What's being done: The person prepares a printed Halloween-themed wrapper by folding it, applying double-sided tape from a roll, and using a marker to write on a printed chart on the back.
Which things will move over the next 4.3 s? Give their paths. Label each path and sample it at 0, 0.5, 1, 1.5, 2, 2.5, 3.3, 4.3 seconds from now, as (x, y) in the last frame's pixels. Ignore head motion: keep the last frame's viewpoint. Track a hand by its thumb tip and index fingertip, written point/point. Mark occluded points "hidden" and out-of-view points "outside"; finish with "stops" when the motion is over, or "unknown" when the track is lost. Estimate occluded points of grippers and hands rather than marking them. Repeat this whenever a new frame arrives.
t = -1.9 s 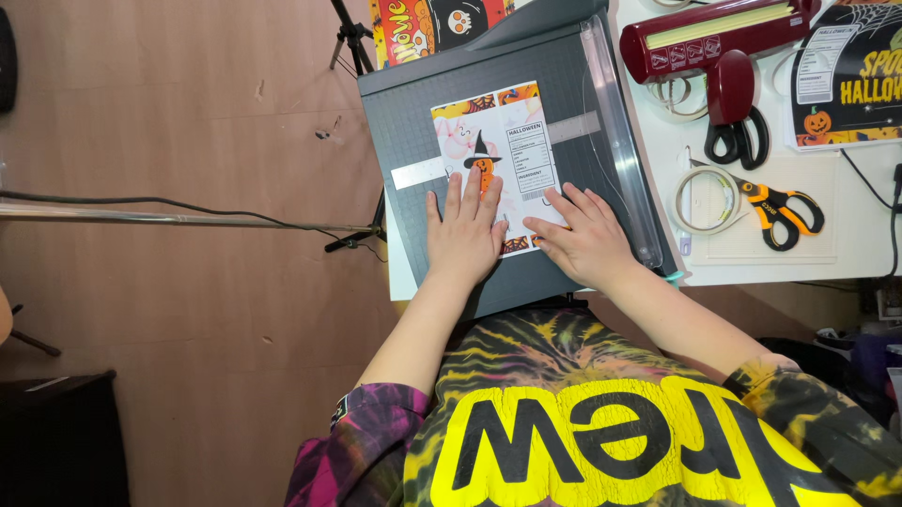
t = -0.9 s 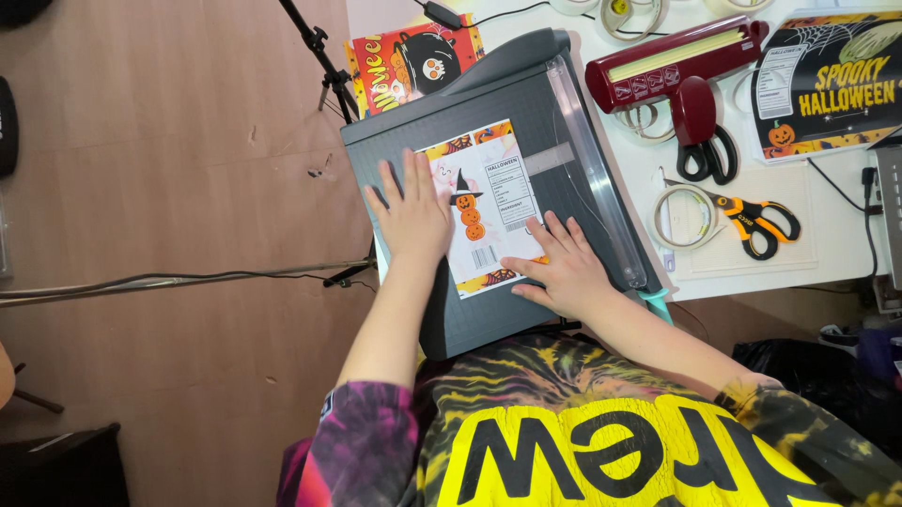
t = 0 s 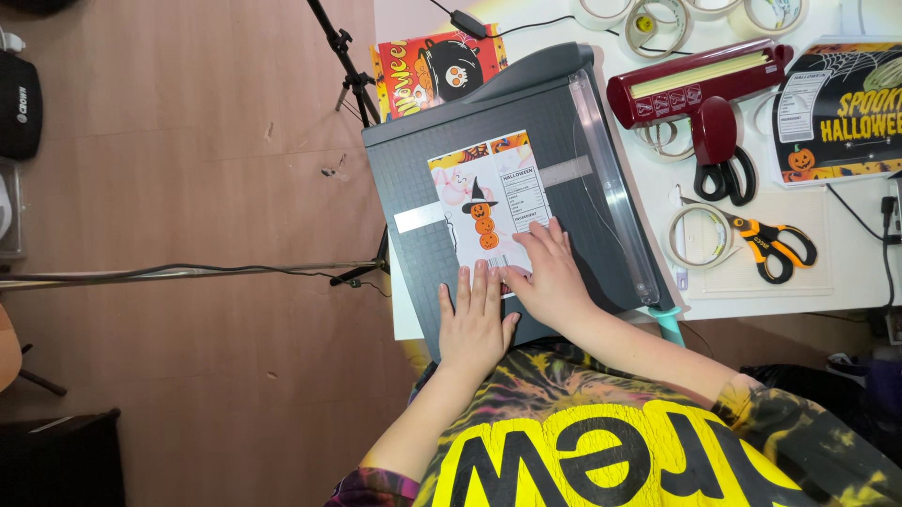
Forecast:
printed Happy Halloween wrapper: (493, 214) (494, 219) (494, 219) (493, 216) (487, 218) (477, 218) (494, 212) (505, 167)
left hand: (517, 315)/(494, 270) (516, 312)/(498, 267) (513, 312)/(501, 270) (510, 297)/(494, 250) (458, 294)/(434, 262) (445, 288)/(427, 273) (489, 302)/(488, 273) (436, 274)/(428, 259)
right hand: (503, 272)/(516, 243) (510, 254)/(531, 217) (512, 242)/(530, 222) (543, 255)/(528, 249) (519, 291)/(524, 254) (520, 289)/(523, 249) (523, 288)/(526, 259) (593, 239)/(602, 224)

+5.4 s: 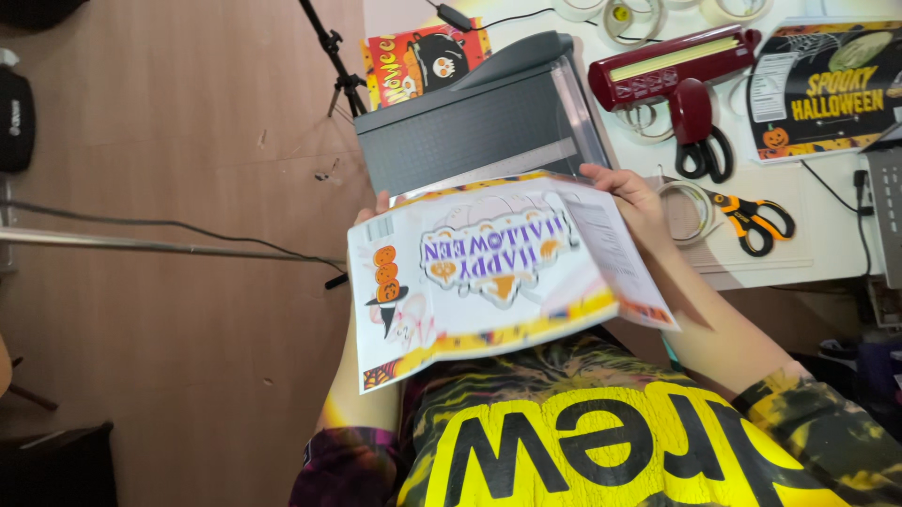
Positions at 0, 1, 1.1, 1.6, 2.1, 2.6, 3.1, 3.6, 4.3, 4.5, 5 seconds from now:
printed Happy Halloween wrapper: (500, 268) (494, 211) (495, 221) (491, 230) (487, 230) (487, 230) (487, 231) (488, 231) (491, 250) (462, 233) (383, 200)
thin roll of double-sided tape: (682, 213) (681, 215) (679, 215) (660, 181) (640, 151) stops
orange and black scissors: (741, 214) (741, 214) (741, 214) (741, 214) (741, 214) (741, 218) (739, 136) (747, 134) stops
cream scoring board: (740, 223) (740, 223) (740, 223) (740, 223) (740, 223) (740, 223) (740, 223) (743, 231) (753, 204) (692, 189) (521, 221)
white stylus pen: (667, 226) (667, 226) (667, 226) (667, 226) (667, 226) (667, 226) (667, 226) (667, 226) (796, 251) (755, 299) (615, 207)
left hand: (365, 248)/(364, 241) (587, 299)/(585, 295) (582, 300)/(582, 295) (559, 300)/(563, 274) (560, 308)/(552, 265) (553, 316)/(551, 264) (551, 315)/(551, 263) (550, 315)/(551, 264) (539, 319)/(544, 277) (478, 295)/(489, 253) (390, 299)/(366, 251)
right hand: (598, 197)/(603, 191) (702, 218)/(718, 205) (696, 221)/(710, 206) (691, 171)/(699, 159) (660, 223)/(670, 204) (725, 219)/(722, 200) (707, 156)/(708, 143) (674, 289)/(705, 233) (789, 248)/(785, 216) (712, 257)/(724, 234) (592, 178)/(595, 193)

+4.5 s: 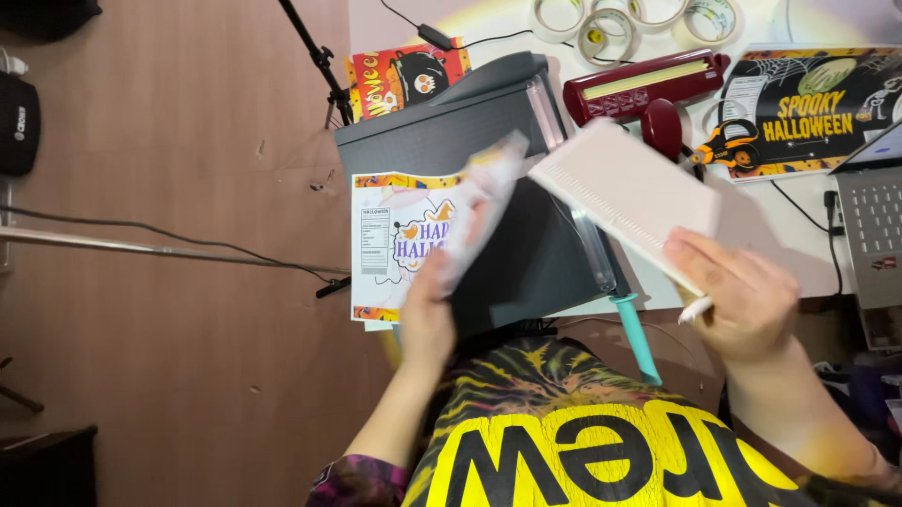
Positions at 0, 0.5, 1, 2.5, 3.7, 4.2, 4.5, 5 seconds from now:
printed Happy Halloween wrapper: (430, 239) (342, 203) (407, 246) (438, 244) (440, 247) (439, 243) (443, 236) (440, 234)
cream scoring board: (627, 197) (480, 227) (456, 217) stops
white stylus pen: (698, 307) (579, 218) (539, 293) (532, 212) (504, 211) stops
left hand: (444, 301)/(456, 260) (344, 299)/(326, 252) (466, 299)/(461, 256) (470, 247)/(467, 213) (471, 247)/(460, 190) (471, 246)/(458, 185) (468, 239)/(449, 177) (469, 237)/(452, 176)
right hand: (660, 266)/(670, 244) (557, 190)/(560, 204) (516, 275)/(515, 282) (547, 203)/(529, 182) (494, 228)/(505, 204) (494, 221)/(503, 198) stops

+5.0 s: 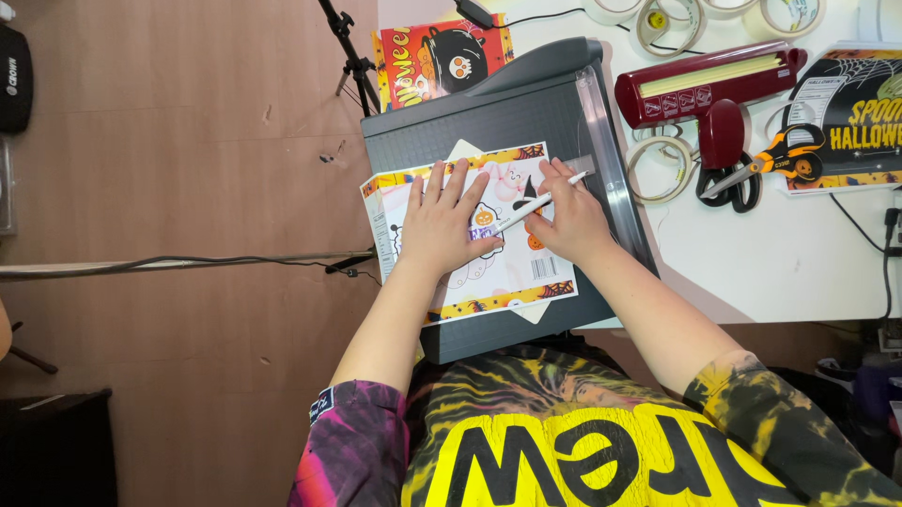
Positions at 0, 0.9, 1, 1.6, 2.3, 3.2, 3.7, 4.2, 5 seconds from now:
white stylus pen: (538, 204) (579, 271) (575, 277) (580, 275) (577, 277) (549, 224) stops
right hand: (531, 218)/(545, 197) (555, 250)/(583, 249) (549, 268)/(579, 260) (554, 277)/(581, 259) (554, 280)/(578, 262) (530, 215)/(547, 204) stops

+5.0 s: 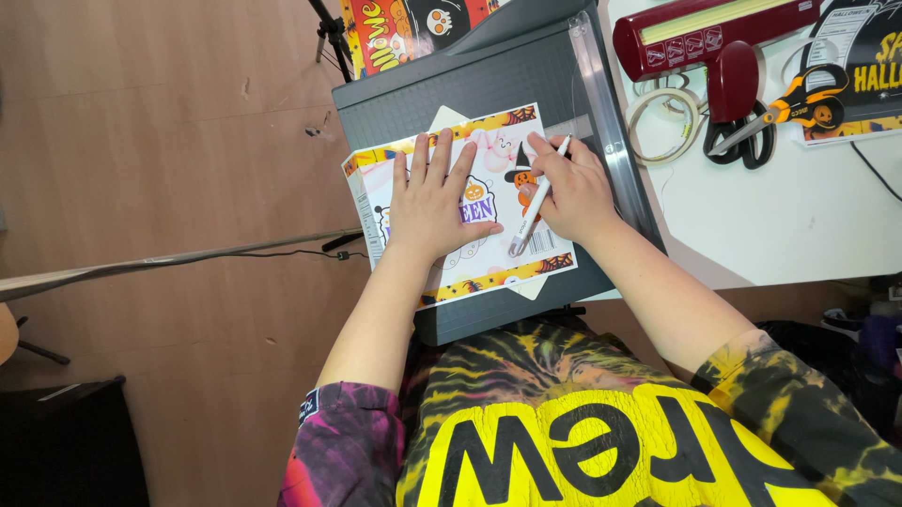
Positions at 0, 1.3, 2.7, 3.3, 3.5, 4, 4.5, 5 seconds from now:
white stylus pen: (540, 196) (564, 220) (566, 230) (571, 231) (589, 210) (520, 142) (514, 152) (541, 126)
right hand: (523, 185)/(539, 174) (542, 209)/(560, 198) (539, 235)/(565, 211) (538, 230)/(566, 211) (552, 195)/(540, 162) (488, 133)/(491, 124) (486, 132)/(484, 124) (527, 111)/(533, 110)

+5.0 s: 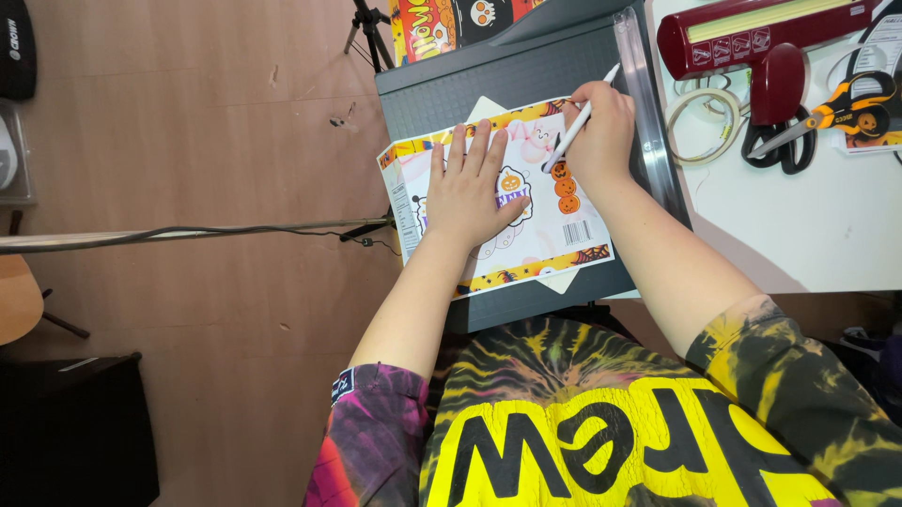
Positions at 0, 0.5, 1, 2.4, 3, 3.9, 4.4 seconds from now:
white stylus pen: (581, 120) (581, 118) (581, 117) (577, 112) (613, 202) (609, 240) (624, 226)
right hand: (567, 104)/(574, 103) (579, 104)/(576, 103) (586, 111)/(576, 107) (580, 106)/(578, 104) (593, 204)/(623, 188) (597, 233)/(610, 228) (598, 216)/(625, 209)

